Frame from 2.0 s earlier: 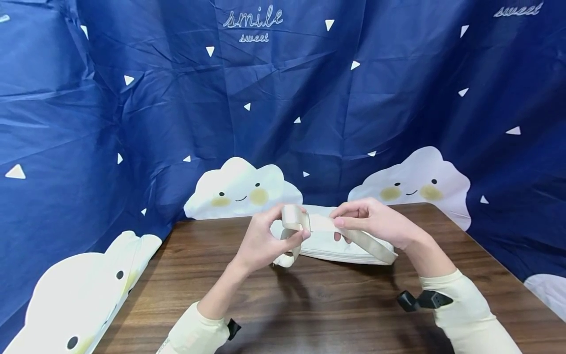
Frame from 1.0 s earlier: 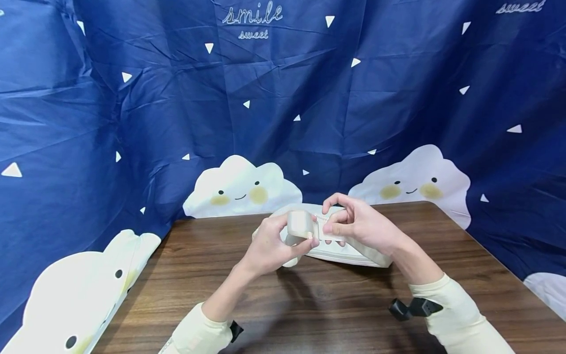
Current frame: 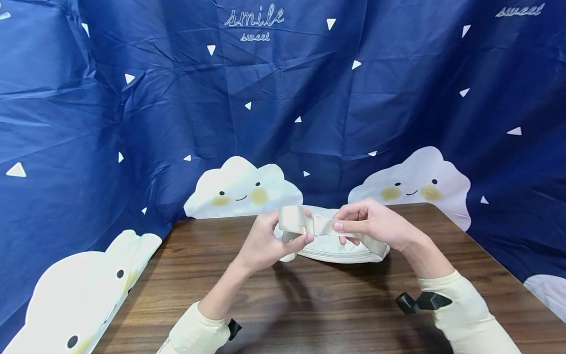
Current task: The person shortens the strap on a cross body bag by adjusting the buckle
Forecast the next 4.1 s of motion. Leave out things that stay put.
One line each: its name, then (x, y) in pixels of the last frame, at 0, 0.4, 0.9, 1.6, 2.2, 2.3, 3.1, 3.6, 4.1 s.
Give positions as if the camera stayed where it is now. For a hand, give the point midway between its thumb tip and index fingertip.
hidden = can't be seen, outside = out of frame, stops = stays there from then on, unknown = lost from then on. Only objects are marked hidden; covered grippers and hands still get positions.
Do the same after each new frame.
left hand: (315, 228) (318, 230) (322, 232) (319, 231) (312, 236) (302, 239) (320, 222) (317, 231) (321, 232)
right hand: (342, 230) (338, 233) (332, 236) (325, 230) (345, 216) (359, 205) (329, 221) (327, 225) (327, 228)

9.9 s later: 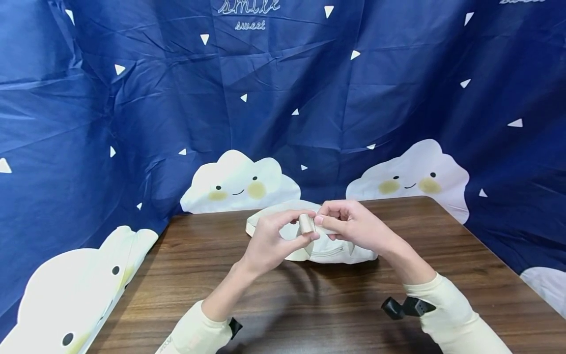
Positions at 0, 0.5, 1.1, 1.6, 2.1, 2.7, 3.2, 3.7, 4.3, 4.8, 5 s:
left hand: (321, 226) (316, 222) (318, 227) (309, 217) (314, 221) (308, 217) (308, 220) (315, 223) (310, 223) (288, 220) (291, 220)
right hand: (325, 225) (327, 220) (325, 219) (330, 218) (326, 221) (326, 216) (327, 220) (318, 216) (329, 206) (348, 191) (338, 199)

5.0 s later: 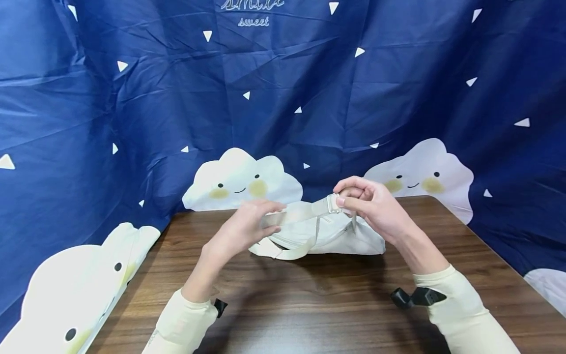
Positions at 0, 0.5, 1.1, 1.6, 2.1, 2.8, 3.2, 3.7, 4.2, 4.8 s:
left hand: (294, 219) (317, 220) (317, 228) (316, 221) (314, 222) (316, 223) (314, 221) (318, 225) (314, 222) (311, 220)
right hand: (341, 198) (324, 215) (323, 222) (323, 219) (327, 222) (322, 222) (326, 223) (325, 225) (320, 225) (322, 222)

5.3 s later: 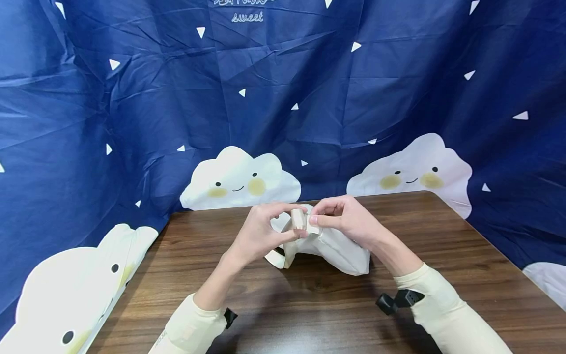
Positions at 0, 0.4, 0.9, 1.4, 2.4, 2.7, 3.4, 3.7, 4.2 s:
left hand: (312, 222) (308, 218) (303, 216) (304, 227) (304, 215) (303, 217) (306, 233) (310, 232) (313, 222)

